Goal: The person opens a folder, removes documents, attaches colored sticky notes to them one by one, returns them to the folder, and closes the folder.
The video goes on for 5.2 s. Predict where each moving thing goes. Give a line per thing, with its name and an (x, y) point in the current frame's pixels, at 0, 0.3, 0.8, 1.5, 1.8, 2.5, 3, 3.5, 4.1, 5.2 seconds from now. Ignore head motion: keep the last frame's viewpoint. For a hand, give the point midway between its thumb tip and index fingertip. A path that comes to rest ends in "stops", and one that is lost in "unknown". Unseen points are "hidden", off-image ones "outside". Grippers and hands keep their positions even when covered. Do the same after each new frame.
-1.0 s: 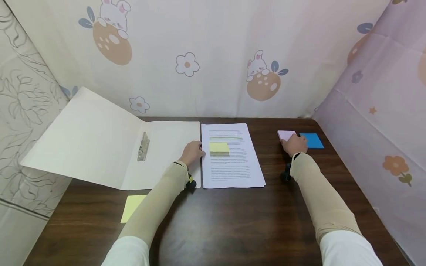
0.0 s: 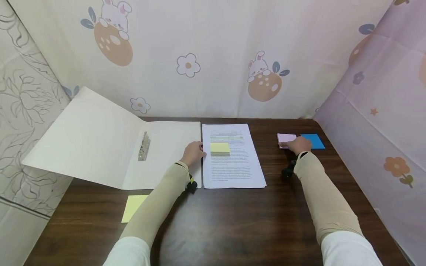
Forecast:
pink sticky note pad: (287, 140) (288, 140) (288, 139) (284, 136) (280, 136) (274, 134) (269, 133) (263, 133) (255, 134) (241, 139)
left hand: (209, 151) (210, 151) (209, 152) (210, 149) (210, 149) (210, 148) (210, 148) (210, 148) (210, 145) (215, 141)
right hand: (297, 145) (297, 145) (300, 141) (298, 136) (295, 135) (289, 132) (285, 131) (279, 132) (270, 133) (255, 138)

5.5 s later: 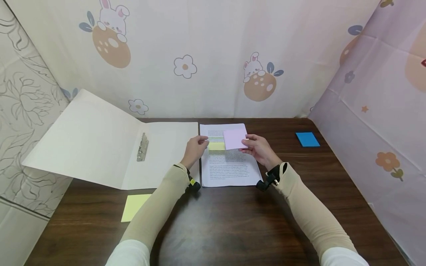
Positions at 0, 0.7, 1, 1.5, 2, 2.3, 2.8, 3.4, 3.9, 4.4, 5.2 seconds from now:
pink sticky note pad: (235, 139) (229, 139) (227, 141) (225, 143) (226, 145) (226, 145) (225, 147) (225, 149) (224, 151) (225, 153) (222, 149)
single pink sticky note: hidden hidden hidden hidden hidden hidden (225, 143) (225, 141) (224, 141) (226, 139) (238, 124)
left hand: (214, 140) (221, 140) (222, 139) (223, 141) (224, 143) (224, 143) (222, 142) (221, 143) stops
right hand: (250, 138) (244, 138) (243, 140) (241, 142) (236, 142) (231, 146) (231, 146) (236, 144) (236, 144) (238, 143) (248, 130)

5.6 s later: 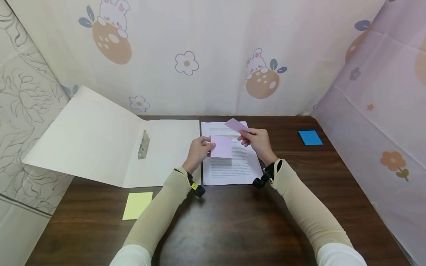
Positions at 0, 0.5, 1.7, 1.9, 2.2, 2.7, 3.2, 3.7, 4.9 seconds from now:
pink sticky note pad: (221, 146) (220, 145) (214, 146) (212, 147) (210, 148) (206, 153) (201, 159) (195, 171) (182, 198)
single pink sticky note: (237, 126) (238, 129) (235, 137) (235, 139) (236, 140) (236, 140) (238, 141) stops
left hand: (220, 143) (219, 142) (211, 139) (209, 140) (208, 141) (204, 146) (202, 151) (197, 162) (183, 192)
right hand: (247, 131) (248, 132) (249, 136) (250, 137) (252, 138) stops

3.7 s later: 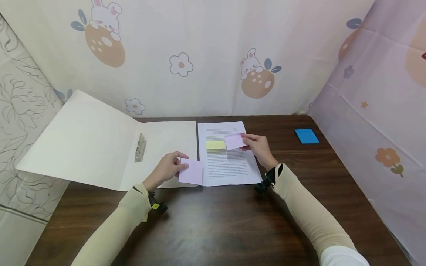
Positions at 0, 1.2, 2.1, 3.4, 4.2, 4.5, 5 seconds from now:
pink sticky note pad: (191, 172) (179, 199) (164, 201) (161, 204) stops
left hand: (194, 164) (180, 194) (166, 195) (191, 151) (205, 144) (210, 144) (215, 142)

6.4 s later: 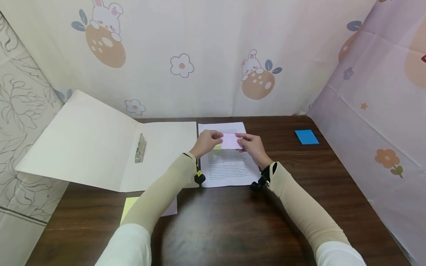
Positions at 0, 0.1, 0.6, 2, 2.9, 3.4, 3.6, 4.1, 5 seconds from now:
single pink sticky note: (231, 141) (231, 141) (233, 145) stops
left hand: (229, 139) (230, 140) (233, 145) (235, 148) (232, 151) (234, 149) (235, 151) (237, 153) (244, 180)
right hand: (243, 137) (244, 137) (246, 142) (244, 148) (242, 147) (248, 147) (251, 146) (255, 146) (261, 153)

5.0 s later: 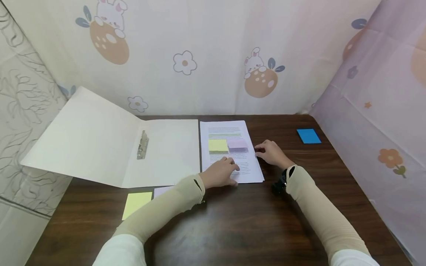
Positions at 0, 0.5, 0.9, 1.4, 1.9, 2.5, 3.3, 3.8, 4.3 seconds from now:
printed page with yellow highlighting: (230, 152) (230, 152) (230, 153) (229, 146) (222, 123) (184, 124) (174, 136) (176, 133) (176, 133)
left hand: (245, 178) (240, 181) (238, 181) (235, 168) (214, 131) (163, 135) (153, 159) (175, 148) (193, 143)
right hand: (263, 151) (264, 154) (264, 154) (263, 151) (260, 153) (262, 153) (258, 158) stops

